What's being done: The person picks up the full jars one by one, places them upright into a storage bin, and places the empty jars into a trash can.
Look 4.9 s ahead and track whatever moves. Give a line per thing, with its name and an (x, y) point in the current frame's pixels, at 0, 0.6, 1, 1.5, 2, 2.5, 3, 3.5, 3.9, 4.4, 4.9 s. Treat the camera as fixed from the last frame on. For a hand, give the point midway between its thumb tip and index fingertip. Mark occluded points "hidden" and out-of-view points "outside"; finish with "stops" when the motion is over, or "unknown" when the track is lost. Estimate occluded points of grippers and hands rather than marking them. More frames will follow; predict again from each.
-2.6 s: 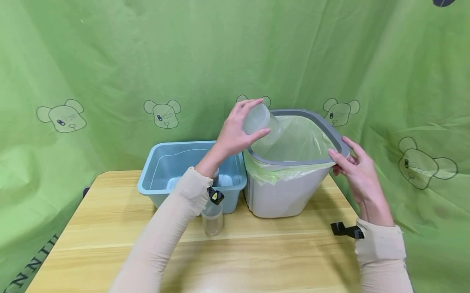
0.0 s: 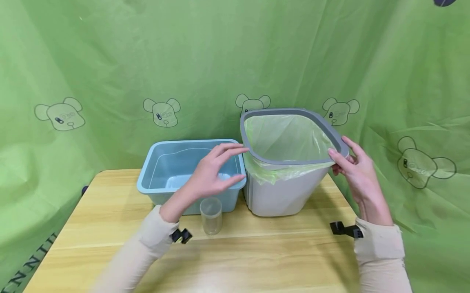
empty clear plastic jar: (211, 216) (211, 216) (212, 217) (212, 221) (217, 218) (220, 186) (226, 141) (253, 125) (261, 130) (265, 138) (264, 144)
left hand: (257, 162) (226, 207) (229, 214) (231, 218) (237, 212) (234, 170) (233, 126) (260, 114) (274, 120) (284, 131) (284, 139)

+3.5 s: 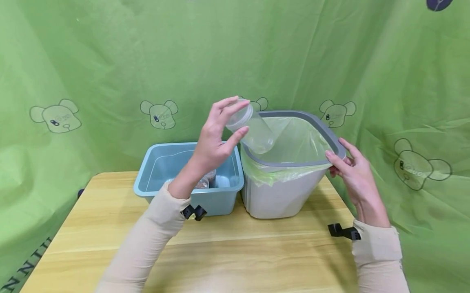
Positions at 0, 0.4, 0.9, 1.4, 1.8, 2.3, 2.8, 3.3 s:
empty clear plastic jar: (251, 127) (260, 132) (263, 140) (262, 146) (263, 147) (264, 155) stops
left hand: (258, 116) (272, 122) (282, 133) (282, 140) (281, 142) (279, 142) (279, 142) (274, 142)

